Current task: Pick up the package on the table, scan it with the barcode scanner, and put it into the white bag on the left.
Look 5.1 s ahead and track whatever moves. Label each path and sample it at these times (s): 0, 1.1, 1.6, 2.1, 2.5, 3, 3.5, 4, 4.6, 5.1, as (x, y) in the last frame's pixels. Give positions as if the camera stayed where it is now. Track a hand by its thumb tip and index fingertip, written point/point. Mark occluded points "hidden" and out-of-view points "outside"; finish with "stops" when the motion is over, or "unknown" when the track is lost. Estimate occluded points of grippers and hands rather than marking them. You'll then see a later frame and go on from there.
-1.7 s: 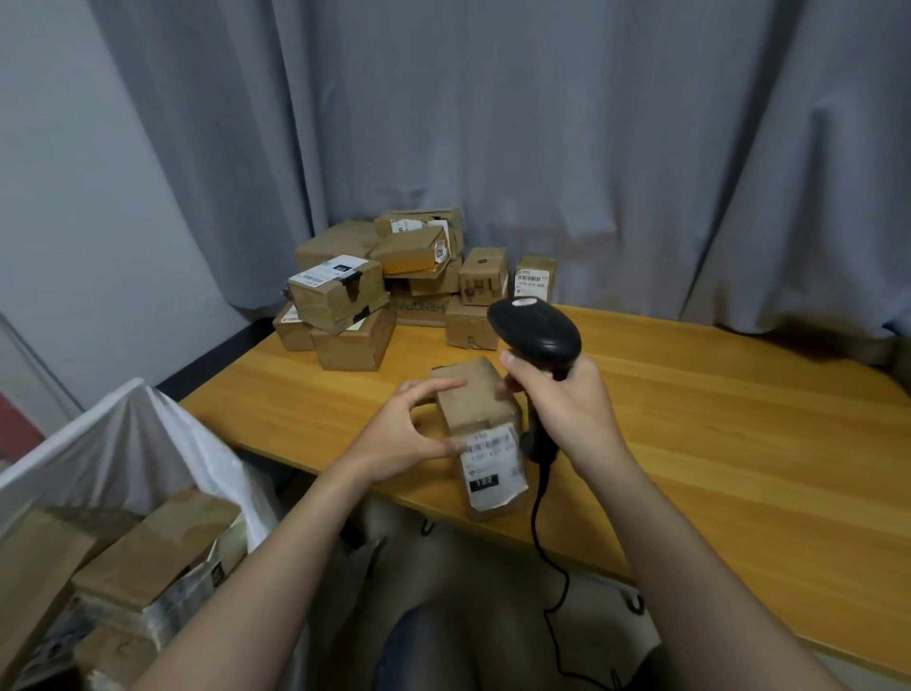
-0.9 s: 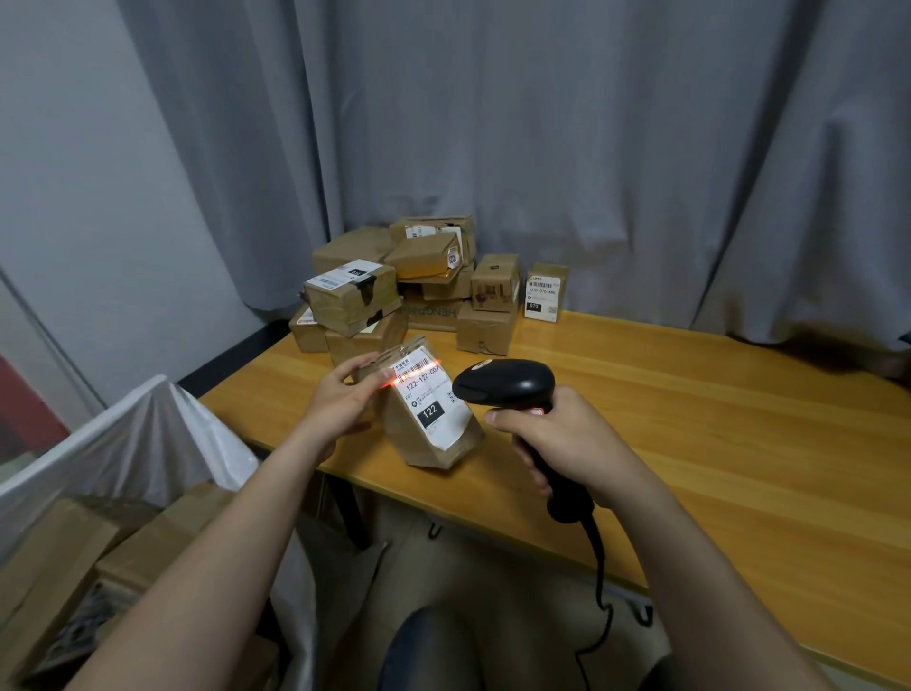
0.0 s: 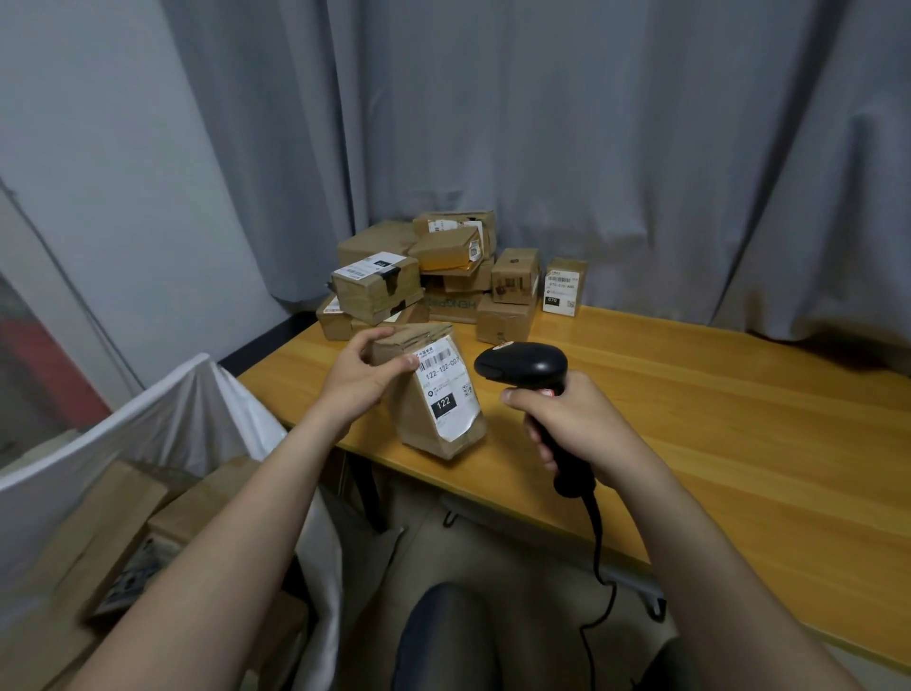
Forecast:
black barcode scanner: (544, 403) (379, 535) (368, 536) (367, 523) (360, 532) (394, 505) (501, 378) (491, 311) (485, 321) (516, 322)
cardboard box with 122 label: (431, 390) (132, 652) (61, 659) (81, 562) (106, 563) (141, 521) (129, 526) stops
cardboard box with black tape: (377, 285) (377, 285) (377, 285) (377, 285) (377, 285) (377, 285) (377, 285) (383, 280) (384, 288) (427, 320)
left hand: (417, 355)/(397, 329) (136, 676)/(121, 543) outside/(64, 570) (71, 674)/(57, 578) (23, 640)/(24, 604) (132, 585)/(120, 524) (336, 390)/(328, 347) (392, 302)/(357, 266) (388, 288)/(344, 262) (408, 314)/(412, 254)
right hand: (502, 392)/(520, 419) (330, 541)/(345, 560) (317, 540)/(337, 555) (320, 524)/(335, 544) (316, 531)/(335, 560) (349, 508)/(362, 516) (461, 366)/(476, 376) (460, 300)/(467, 306) (459, 316)/(465, 320) (490, 314)/(490, 323)

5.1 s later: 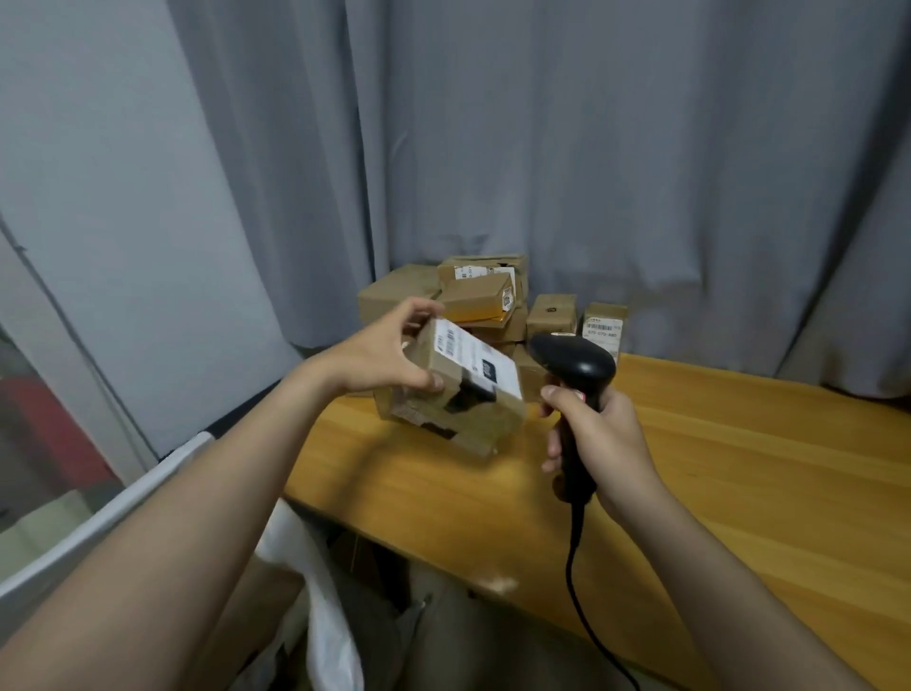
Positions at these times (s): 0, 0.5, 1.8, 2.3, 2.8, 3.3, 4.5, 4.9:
black barcode scanner: (575, 402) (688, 576) (741, 666) (644, 611) (468, 639) (476, 619) (633, 429) (594, 340)
cardboard box with black tape: (458, 385) (539, 533) (527, 506) (454, 500) (195, 524) (221, 513) (185, 564) (185, 564)
left hand: (442, 388)/(445, 315) (522, 546)/(593, 481) (533, 542)/(552, 490) (478, 543)/(462, 488) (141, 645)/(154, 576) (206, 639)/(199, 577) (436, 437)/(427, 379) (476, 363)/(460, 314)
right hand: (543, 392)/(541, 402) (638, 545)/(639, 579) (686, 640)/(704, 646) (593, 595)/(598, 590) (413, 642)/(427, 631) (423, 617)/(437, 606) (583, 413)/(591, 415) (558, 328)/(564, 331)

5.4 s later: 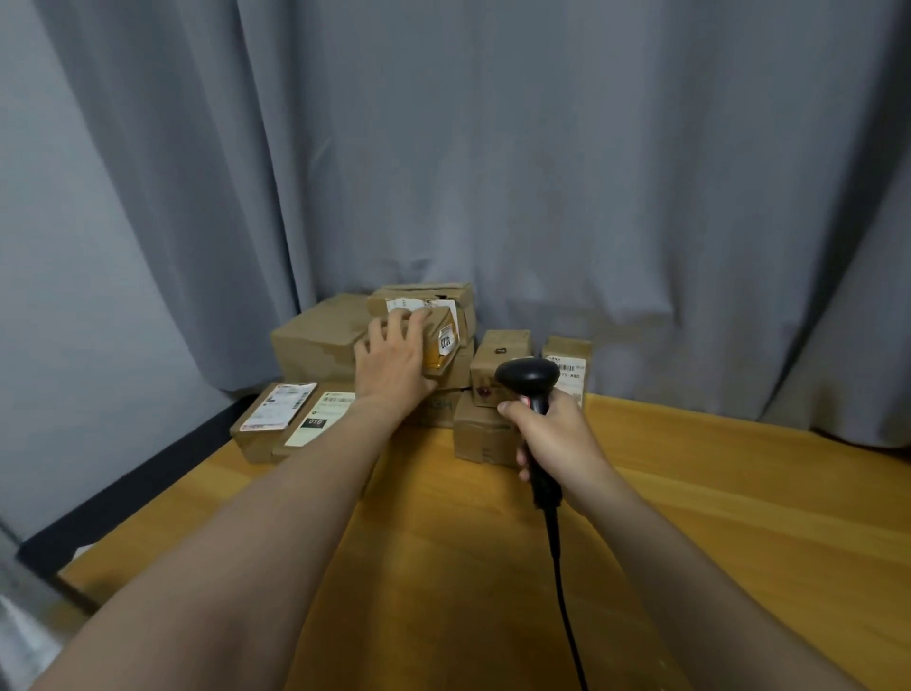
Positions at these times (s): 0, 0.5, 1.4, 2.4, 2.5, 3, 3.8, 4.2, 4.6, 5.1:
black barcode scanner: (535, 416) (547, 410) (628, 547) outside outside outside outside outside outside outside
cardboard box with orange tape: (424, 342) (417, 342) (469, 488) (458, 577) (458, 578) (457, 573) (436, 632) outside hidden outside
left hand: (435, 384)/(419, 314) (437, 390)/(432, 319) (468, 488)/(445, 420) (466, 656)/(406, 583) (467, 654)/(405, 584) (465, 650)/(405, 582) outside/(370, 662) outside unknown
right hand: (499, 402)/(507, 405) (510, 397)/(517, 399) (579, 517)/(584, 522) outside outside outside outside outside outside outside

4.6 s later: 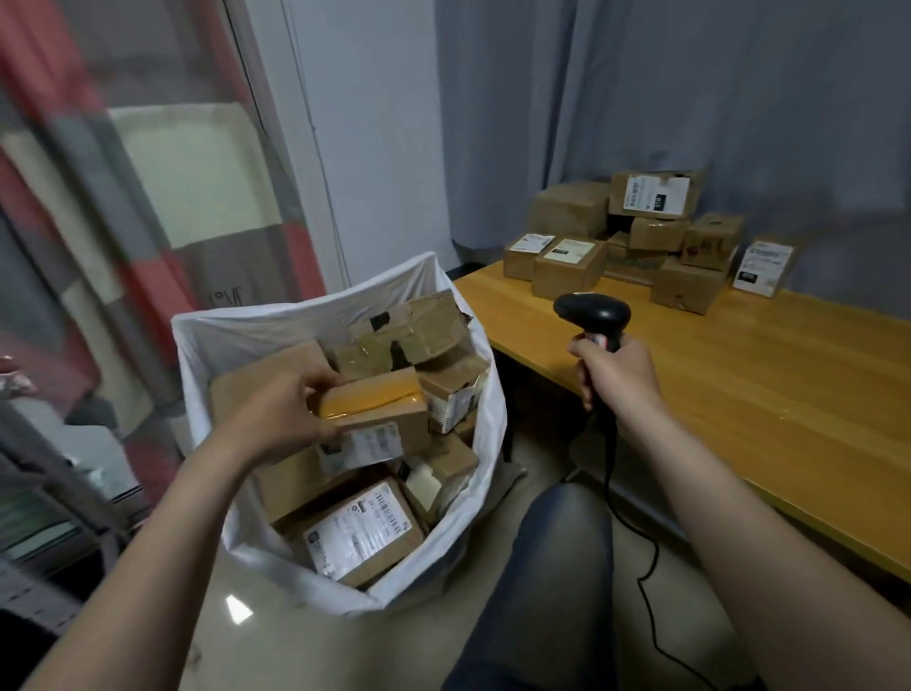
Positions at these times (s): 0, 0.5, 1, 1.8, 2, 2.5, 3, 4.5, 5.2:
black barcode scanner: (599, 345) (603, 352) (618, 347) (635, 349) (632, 350) (631, 353) (624, 352) (742, 232) (720, 279)
cardboard box with orange tape: (373, 419) (364, 446) (357, 445) (376, 480) (377, 479) (372, 468) (378, 422) hidden hidden
left hand: (340, 439)/(350, 390) (336, 436)/(380, 412) (375, 446)/(387, 409) (386, 485)/(419, 445) (384, 491)/(420, 438) (392, 486)/(355, 429) (406, 430)/(367, 370) (597, 270)/(571, 239) (600, 281)/(585, 266)
right hand: (572, 345)/(574, 351) (577, 350)/(577, 354) (590, 344)/(591, 346) (608, 344)/(609, 346) (604, 344)/(606, 347) (603, 348)/(604, 349) (597, 347)/(597, 348) (714, 220)/(718, 230) (698, 273)/(703, 273)

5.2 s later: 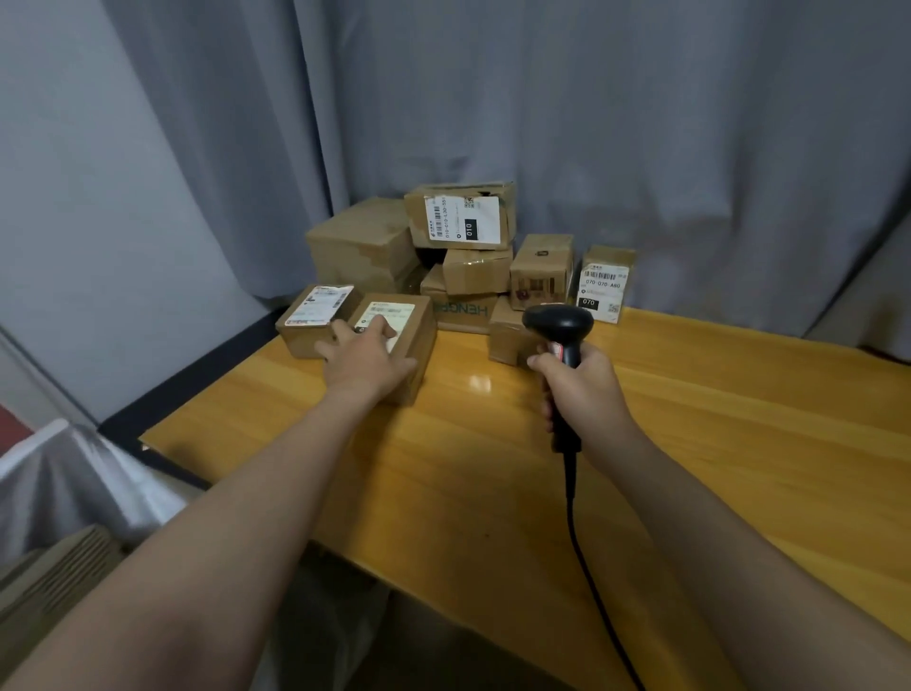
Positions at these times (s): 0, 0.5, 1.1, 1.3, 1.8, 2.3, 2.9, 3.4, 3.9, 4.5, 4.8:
black barcode scanner: (562, 362) (620, 511) (718, 667) (718, 688) outside outside outside outside outside outside outside
cardboard box with pale 010 label: (387, 342) (457, 465) (579, 631) (579, 631) (578, 592) (524, 494) (521, 490) (436, 570) outside outside outside
left hand: (413, 363)/(390, 340) (494, 514)/(463, 462) (575, 660)/(485, 558) outside/(501, 598) (574, 656)/(479, 522) (551, 595)/(466, 507) (547, 588)/(465, 507) (453, 682)/(347, 529) outside outside outside
right hand: (533, 358)/(539, 355) (574, 500)/(579, 490) (654, 671)/(666, 636) outside/(663, 677) (713, 683)/(717, 662) outside outside outside outside outside outside

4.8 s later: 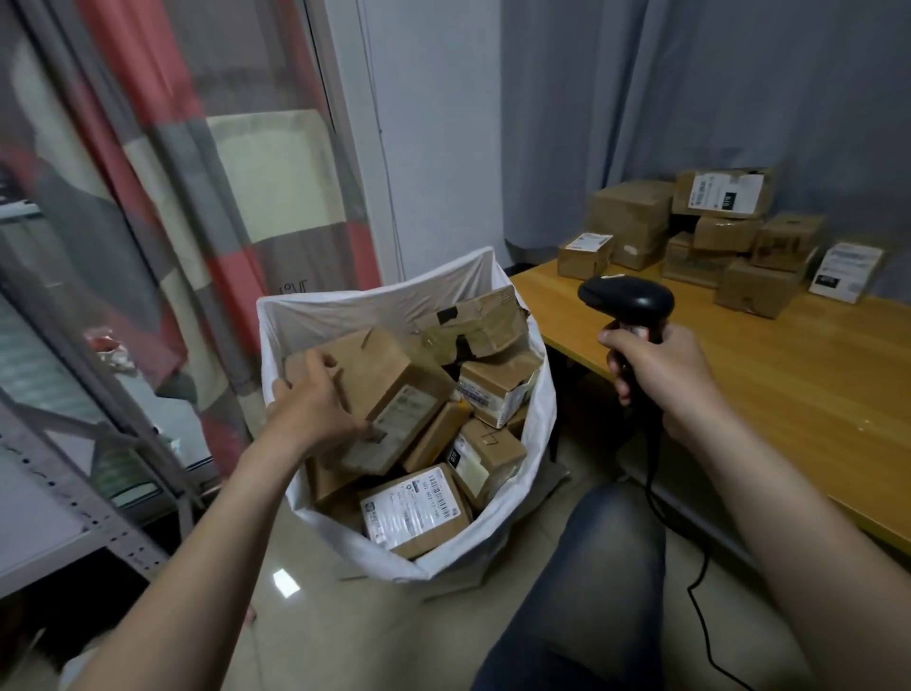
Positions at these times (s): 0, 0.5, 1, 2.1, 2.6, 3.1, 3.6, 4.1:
black barcode scanner: (635, 336) (620, 345) (603, 347) (598, 358) (609, 364) (616, 365) (639, 372) (643, 377)
cardboard box with orange tape: (438, 432) (438, 432) (438, 432) (438, 431) (412, 434) stops
cardboard box with pale 010 label: (377, 403) (365, 415) (355, 419) (331, 438) (298, 431) (319, 436) stops
left hand: (378, 428)/(332, 369) (359, 457)/(319, 381) (348, 421)/(347, 377) (448, 430)/(445, 414) (386, 418)/(388, 405) (496, 531)/(476, 501) (492, 499)/(484, 487) (480, 468)/(476, 471)
right hand: (599, 330)/(601, 336) (585, 338)/(589, 345) (571, 345)/(574, 351) (567, 357)/(572, 364) (580, 362)/(583, 367) (586, 361)/(589, 368) (608, 369)/(610, 374) (612, 372)/(615, 378)

